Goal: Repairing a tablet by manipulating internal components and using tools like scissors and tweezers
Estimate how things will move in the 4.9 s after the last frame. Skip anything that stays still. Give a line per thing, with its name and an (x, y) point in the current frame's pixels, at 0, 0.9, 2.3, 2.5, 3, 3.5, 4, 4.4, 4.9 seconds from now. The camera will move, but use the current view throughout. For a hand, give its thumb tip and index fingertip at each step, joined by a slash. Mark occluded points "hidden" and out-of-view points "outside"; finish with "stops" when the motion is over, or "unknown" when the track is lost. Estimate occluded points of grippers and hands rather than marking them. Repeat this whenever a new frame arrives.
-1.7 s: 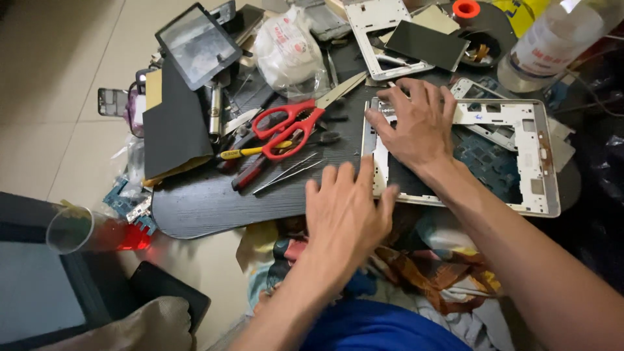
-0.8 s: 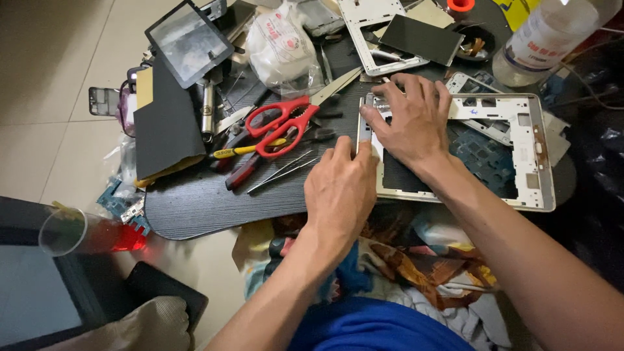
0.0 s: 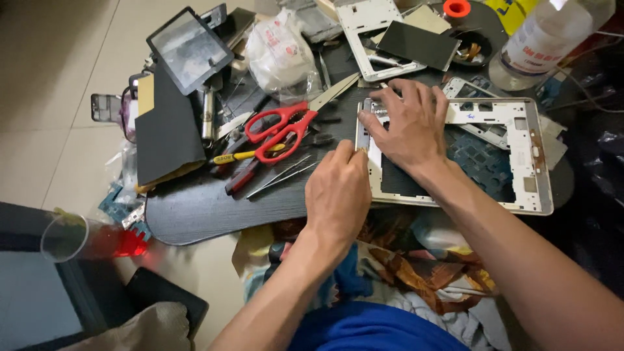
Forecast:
small yellow razor blade: (363, 150) hidden hidden (361, 162) (361, 169) (361, 146) (360, 161) (361, 159) (361, 144)
left hand: (359, 164)/(360, 170) (359, 156)/(360, 159) (359, 168)/(359, 173) (360, 181)/(360, 189) (361, 183)/(360, 191) (362, 161)/(359, 167) (361, 176)/(359, 187) (361, 176)/(358, 185) (362, 159)/(359, 167)

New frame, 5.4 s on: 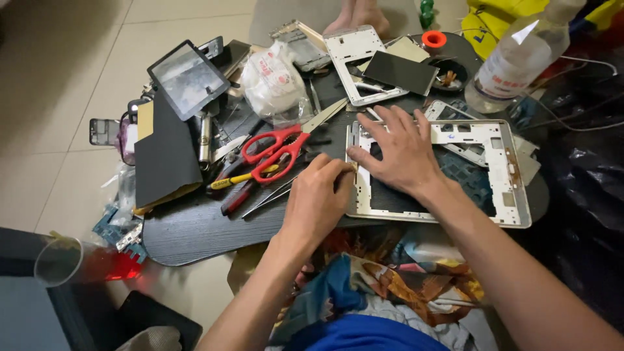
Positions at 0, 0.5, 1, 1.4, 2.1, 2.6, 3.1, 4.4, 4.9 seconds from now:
left hand: (351, 175)/(350, 176) (348, 170)/(349, 170) (349, 158)/(352, 156) (343, 158)/(354, 157) (346, 174)/(353, 180) (348, 182)/(354, 182) (348, 184)/(356, 180) (348, 191)/(355, 191) (347, 193)/(352, 193)

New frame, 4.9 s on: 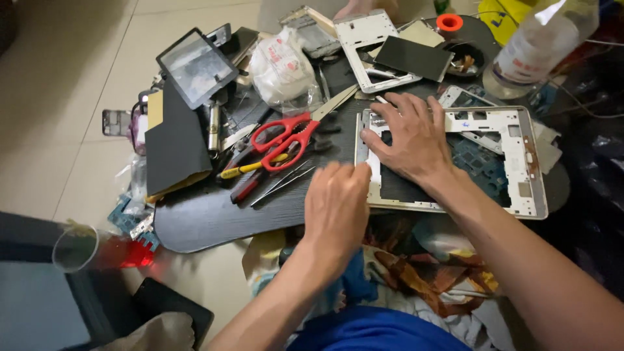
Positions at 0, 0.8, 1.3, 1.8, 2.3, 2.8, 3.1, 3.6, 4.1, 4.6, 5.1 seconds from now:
left hand: (357, 184)/(363, 184) (354, 185)/(364, 192) (350, 183)/(359, 187) (352, 204)/(360, 214) (357, 193)/(364, 200) (360, 188)/(364, 196) (358, 182)/(365, 188) (354, 192)/(363, 199) (355, 177)/(363, 180) (351, 183)/(363, 187) (348, 169)/(359, 163)

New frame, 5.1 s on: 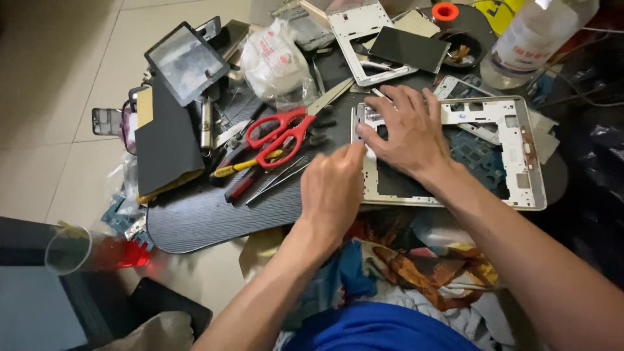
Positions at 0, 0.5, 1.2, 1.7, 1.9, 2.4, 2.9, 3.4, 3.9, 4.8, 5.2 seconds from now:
metal tweezers: (279, 181) (279, 181) (279, 181) (279, 181) (279, 181) (279, 181) (279, 181) (279, 181) (279, 181) (297, 173) (306, 167)
left hand: (346, 165)/(357, 159) (349, 168)/(359, 164) (360, 194)/(377, 206) (381, 214)/(392, 207) (356, 210)/(368, 201) (370, 208)/(381, 203) (374, 210)/(386, 201) (352, 190)/(364, 179) (323, 167)/(331, 153) (294, 184)/(287, 168) (299, 179)/(291, 164)
right hand: (359, 127)/(370, 100) (359, 127)/(372, 100) (359, 124)/(372, 100) (361, 126)/(370, 101) (361, 124)/(372, 99) (359, 126)/(370, 99) (360, 126)/(370, 101) (363, 122)/(370, 95) (381, 109)/(382, 77) (404, 145)/(424, 108) (400, 148)/(421, 112)

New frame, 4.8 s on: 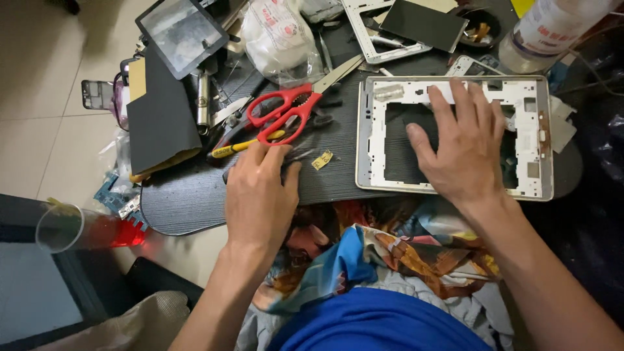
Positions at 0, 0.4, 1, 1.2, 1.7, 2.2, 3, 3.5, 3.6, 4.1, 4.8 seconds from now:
metal tweezers: (297, 157) (307, 150) (346, 175) stops
left hand: (294, 168)/(287, 151) (300, 163)/(291, 147) (338, 175)/(342, 176) (338, 177)/(343, 174) (334, 178)/(338, 172) (332, 172)/(335, 175) (335, 184)/(342, 182) (334, 183)/(338, 181) (333, 182)/(337, 180) stops

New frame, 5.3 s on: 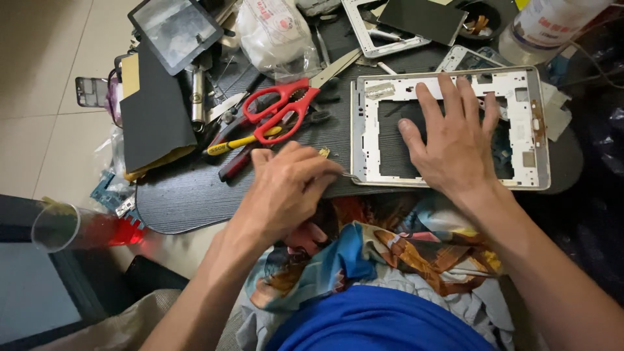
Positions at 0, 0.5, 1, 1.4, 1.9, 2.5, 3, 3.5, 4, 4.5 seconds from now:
metal tweezers: (345, 175) (349, 178) (354, 178) (358, 176) (348, 176) (362, 181) (357, 177) stops
left hand: (334, 176)/(340, 177) (334, 180)/(342, 181) (341, 179)/(348, 179) (338, 182)/(349, 178) (331, 181)/(338, 176) (345, 184)/(356, 182) (339, 182)/(350, 178) (341, 186)/(348, 180) (334, 183)/(342, 179) (339, 184)/(345, 181)

